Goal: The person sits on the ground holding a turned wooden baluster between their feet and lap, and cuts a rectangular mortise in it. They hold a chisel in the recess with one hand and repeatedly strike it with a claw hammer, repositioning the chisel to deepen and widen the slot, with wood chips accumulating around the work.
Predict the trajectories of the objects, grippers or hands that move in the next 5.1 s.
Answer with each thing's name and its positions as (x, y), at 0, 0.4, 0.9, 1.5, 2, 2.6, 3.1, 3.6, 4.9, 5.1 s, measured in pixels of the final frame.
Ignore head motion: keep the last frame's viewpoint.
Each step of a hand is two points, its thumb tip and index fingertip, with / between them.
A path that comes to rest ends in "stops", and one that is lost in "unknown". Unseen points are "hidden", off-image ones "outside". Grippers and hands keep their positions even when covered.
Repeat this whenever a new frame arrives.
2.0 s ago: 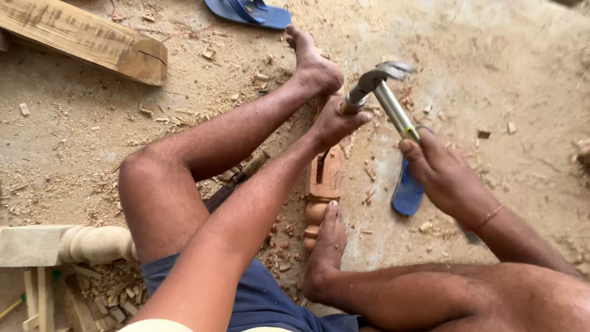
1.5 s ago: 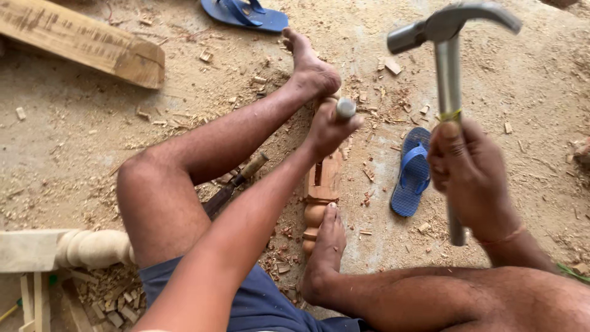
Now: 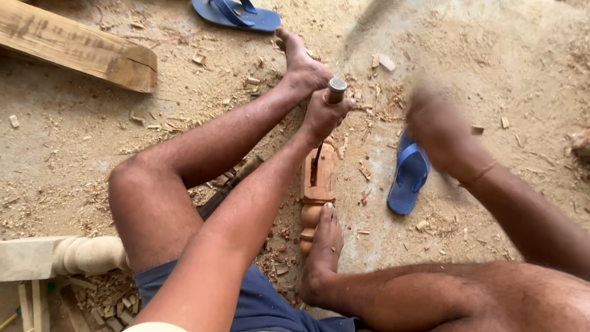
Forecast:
steel claw hammer: (419, 97) (454, 77) (393, 107) (485, 46) (406, 135) (390, 152) (398, 161) (395, 160) (420, 146) (445, 152)
narrow chisel with metal-capped handle: (326, 120) (328, 124) (329, 128) (331, 130) (328, 179) (316, 135) (308, 115) (309, 123) (339, 131) (319, 125)
left hand: (353, 100)/(346, 106) (360, 109)/(347, 113) (361, 112)/(347, 118) (360, 120)/(346, 125) (350, 152)/(344, 162) (338, 109)/(333, 115) (325, 84)/(326, 80) (327, 96)/(327, 87) (365, 115)/(352, 127) (343, 103)/(335, 117)
right hand: (408, 104)/(414, 134) (446, 46)/(441, 90) (398, 109)/(406, 135) (476, 58)/(445, 85) (380, 133)/(378, 155) (369, 147)/(366, 165) (372, 153)/(369, 171) (371, 152)/(369, 169) (405, 160)/(396, 171) (431, 172)/(413, 177)

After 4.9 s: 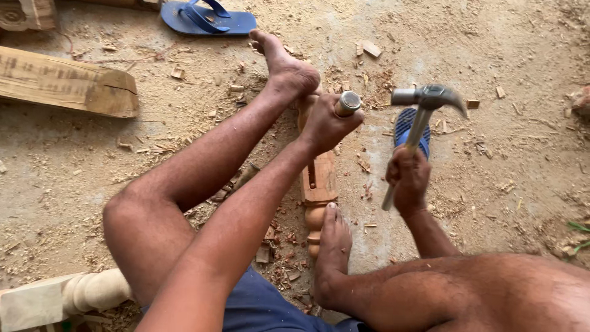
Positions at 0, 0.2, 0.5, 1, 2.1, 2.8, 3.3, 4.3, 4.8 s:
steel claw hammer: (417, 131) (444, 135) (434, 139) (375, 137) (497, 72) (541, 71) (462, 78) (399, 107) (422, 128)
narrow chisel with metal-capped handle: (332, 127) (311, 124) (327, 121) (327, 128) (319, 125) (318, 124) (320, 123) (327, 132) (325, 129)
left hand: (356, 107)/(345, 121) (332, 98)/(326, 114) (351, 98)/(342, 112) (352, 104)/(343, 112) (343, 100)/(335, 113) (346, 104)/(334, 116) (347, 103)/(338, 115) (348, 109)/(337, 128) (356, 111)/(343, 122)
right hand: (403, 148)/(395, 160) (432, 158)/(414, 165) (427, 161)/(407, 166) (384, 158)/(395, 172) (483, 94)/(453, 108) (461, 74)/(448, 90) (420, 114)/(417, 139) (402, 126)/(405, 148) (423, 145)/(414, 165)

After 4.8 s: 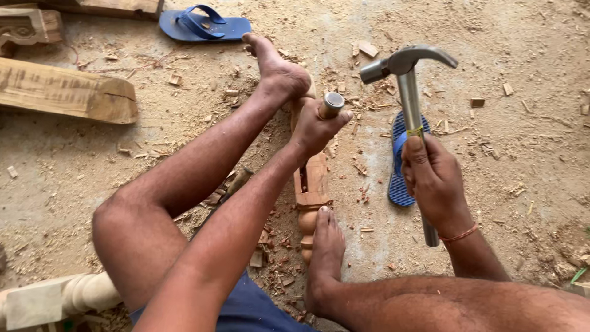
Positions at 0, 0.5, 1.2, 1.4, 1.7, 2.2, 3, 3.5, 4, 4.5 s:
steel claw hammer: (414, 129) (437, 124) (485, 69) (415, 80) (387, 103) (427, 35) (375, 78) (431, 16) (354, 83) (358, 48)
narrow chisel with metal-capped handle: (319, 131) (327, 130) (315, 128) (316, 130) (307, 129) (311, 130) (319, 149) (306, 126) stops
left hand: (350, 112)/(337, 124) (356, 114)/(343, 122) (343, 106)/(332, 117) (341, 106)/(333, 117) (330, 107)/(323, 117) (333, 109)/(326, 117) (341, 130)/(333, 137) (326, 103)/(320, 107) (328, 110)/(320, 113) (329, 111)/(321, 113)
right hand: (415, 147)/(408, 167) (450, 118)/(430, 141) (446, 85)/(431, 98) (414, 90)/(411, 116) (393, 106)/(401, 134) (412, 55)/(407, 89) (381, 95)/(382, 118) outside/(405, 22) (356, 78)/(369, 101) (366, 60)/(377, 79)

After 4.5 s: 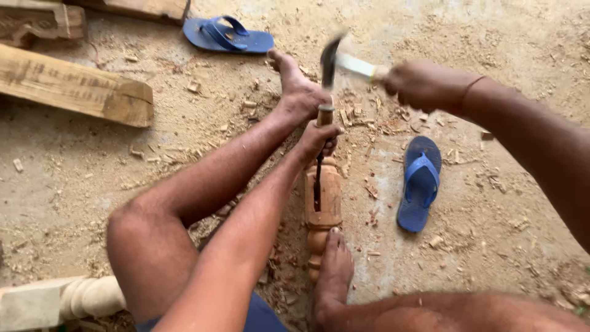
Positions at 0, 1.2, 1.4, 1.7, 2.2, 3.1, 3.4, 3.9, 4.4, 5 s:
steel claw hammer: (380, 75) (382, 70) (392, 63) (396, 50) (411, 139) (411, 169) (410, 163) (370, 138) (379, 94) (376, 81)
narrow chisel with metal-capped handle: (322, 146) (322, 149) (322, 150) (322, 150) (316, 160) (314, 148) (314, 156) (312, 160) (314, 151) (316, 147)
left hand: (344, 131)/(336, 133) (344, 131)/(338, 135) (344, 129)/(339, 134) (343, 131)/(338, 135) (328, 136)/(330, 149) (335, 126)/(333, 129) (334, 136)/(332, 138) (331, 138)/(327, 144) (332, 130)/(333, 128) (334, 125)/(333, 126)
right hand: (387, 88)/(396, 107) (382, 83)/(387, 100) (384, 70)/(388, 95) (382, 74)/(391, 101) (379, 139)/(376, 155) (385, 153)/(379, 171) (389, 153)/(384, 171) (385, 138)/(389, 159) (390, 114)/(399, 133) (381, 92)/(398, 119)

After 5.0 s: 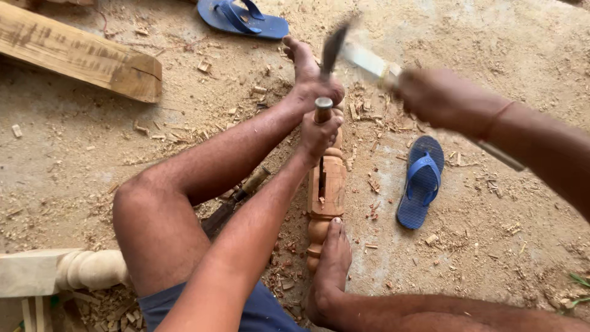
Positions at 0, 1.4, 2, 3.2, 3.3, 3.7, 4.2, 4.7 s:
steel claw hammer: (392, 77) (420, 31) (382, 80) (379, 100) (382, 107) (410, 188) (414, 194) (418, 198)
narrow chisel with metal-capped handle: (323, 138) (322, 138) (322, 138) (326, 143) (326, 156) (293, 161) (305, 159) (316, 171)
left hand: (342, 118)/(341, 119) (342, 114)/(342, 115) (344, 116)/(343, 112) (347, 125)/(342, 130) (346, 142)/(341, 147) (307, 141)/(300, 149) (326, 139)/(322, 149) (337, 152)/(330, 163)
right hand: (395, 88)/(409, 116) (397, 28)/(393, 43) (385, 85)/(398, 105) (377, 110)/(388, 126) (377, 124)/(386, 135) (386, 168)/(378, 183) (388, 173)/(380, 185) (391, 176)/(382, 187)

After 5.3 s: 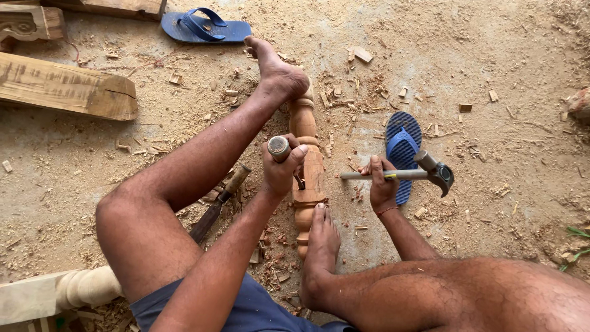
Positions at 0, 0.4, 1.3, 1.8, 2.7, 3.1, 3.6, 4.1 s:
steel claw hammer: (404, 174) (412, 163) (383, 160) (390, 166) (393, 166) (397, 168) (395, 168) (391, 162)
narrow chisel with metal-capped handle: (289, 165) (298, 181) (305, 166) (306, 174) (291, 156) (291, 117) (298, 159) (263, 189)
left hand: (305, 148)/(302, 156) (322, 169)/(317, 175) (323, 155)/(320, 163) (329, 176)/(324, 181) (309, 137)/(306, 147) (309, 87)/(305, 96) (316, 136)/(312, 143) (280, 155)/(274, 161)
right hand: (374, 158)/(366, 170) (403, 187)/(389, 190) (361, 172)/(369, 187) (371, 170)/(370, 178) (372, 170)/(372, 180) (375, 170)/(374, 177) (373, 170)/(373, 178) (371, 165)/(372, 176)

